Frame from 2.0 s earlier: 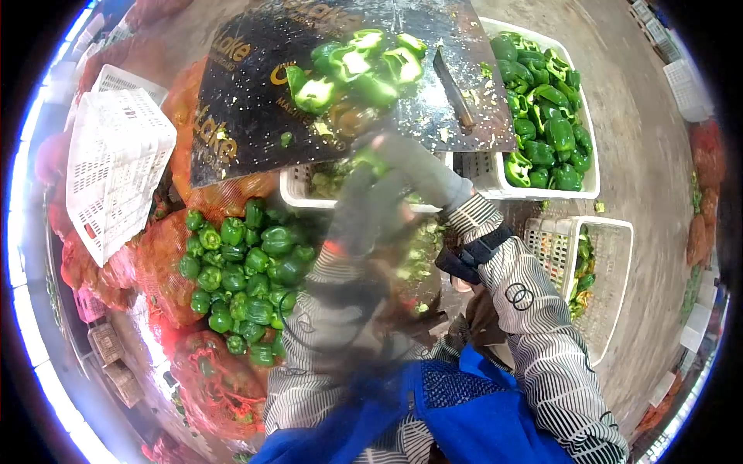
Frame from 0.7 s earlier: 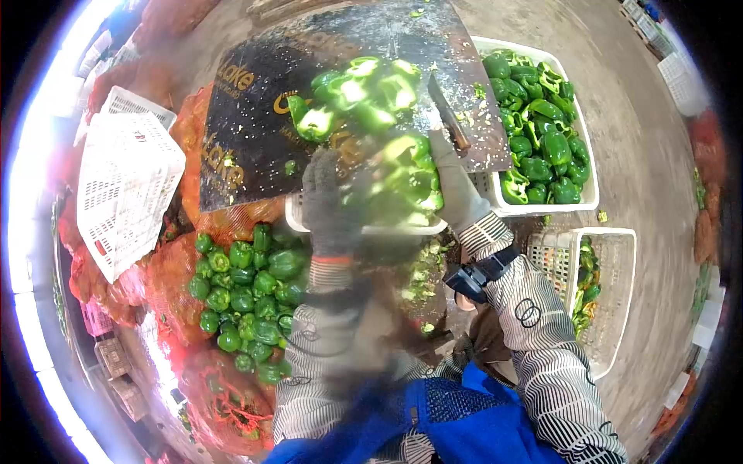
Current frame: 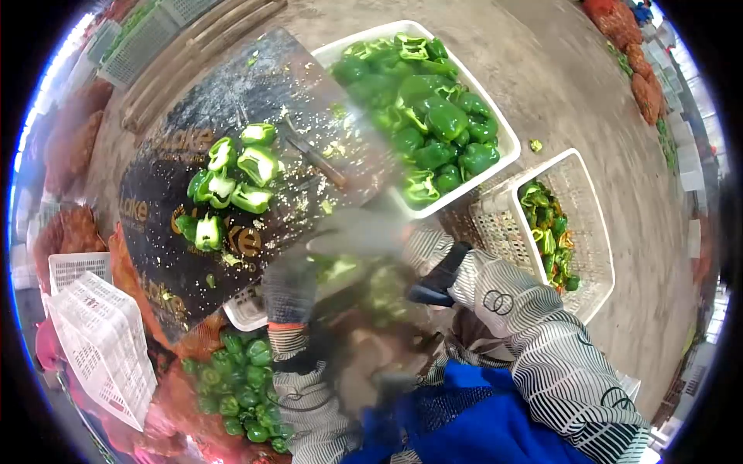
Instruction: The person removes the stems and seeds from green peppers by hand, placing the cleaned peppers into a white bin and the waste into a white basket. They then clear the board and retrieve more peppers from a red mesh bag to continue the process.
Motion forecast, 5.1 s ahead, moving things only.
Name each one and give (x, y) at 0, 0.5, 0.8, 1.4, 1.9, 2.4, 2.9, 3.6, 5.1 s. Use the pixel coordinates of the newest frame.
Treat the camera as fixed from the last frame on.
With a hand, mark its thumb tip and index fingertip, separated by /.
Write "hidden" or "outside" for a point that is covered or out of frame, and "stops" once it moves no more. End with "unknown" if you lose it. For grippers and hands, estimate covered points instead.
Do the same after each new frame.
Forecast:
cut green pepper with pale core: (209, 233) (209, 233) (208, 226) (272, 248) (263, 267) (265, 279) (296, 299) (289, 277) hidden
light green pepper half: (251, 198) (251, 198) (251, 198) (251, 198) (251, 198) (251, 198) (251, 198) (251, 198) (261, 217)
left hand: (310, 260)/(307, 237) (290, 272)/(278, 258) (224, 235)/(204, 224) (294, 283)/(271, 265) (273, 301)/(259, 275) (279, 287)/(267, 271) (301, 318)/(296, 298) (265, 296)/(232, 283) (289, 225)/(266, 203)
right hand: (317, 249)/(323, 227) (388, 71)/(402, 53) (393, 111)/(393, 91) (283, 275)/(270, 233) (283, 287)/(249, 254) (289, 310)/(253, 270) (305, 343)/(261, 305) (302, 308)/(261, 265) (348, 161)/(337, 138)

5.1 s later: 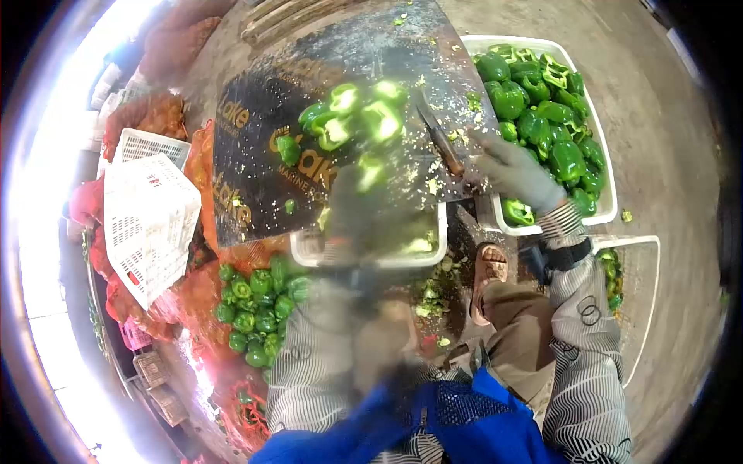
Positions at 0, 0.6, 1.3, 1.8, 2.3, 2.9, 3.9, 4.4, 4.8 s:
light green pepper half: (370, 172) (408, 239) (387, 240) (388, 233) (432, 195) (572, 129) stops
small dark green pepper piece: (288, 148) (288, 148) (288, 148) (288, 148) (288, 148) (288, 148) (408, 221) (395, 242) (384, 248)
left hand: (399, 190)/(385, 161) (403, 259)/(401, 237) (378, 262)/(374, 240) (363, 235)/(363, 222) (440, 265)/(447, 243) (364, 229)/(358, 202) (404, 245)/(392, 214) (412, 270)/(391, 231) (404, 273)/(396, 247)
right hand: (477, 157)/(472, 131) (387, 251)/(383, 224) (378, 266)/(359, 229) (391, 193)/(389, 187) (432, 173)/(432, 163) (571, 95)/(574, 81) (400, 220)/(387, 190) (377, 247)/(363, 217) (366, 238)/(352, 227)

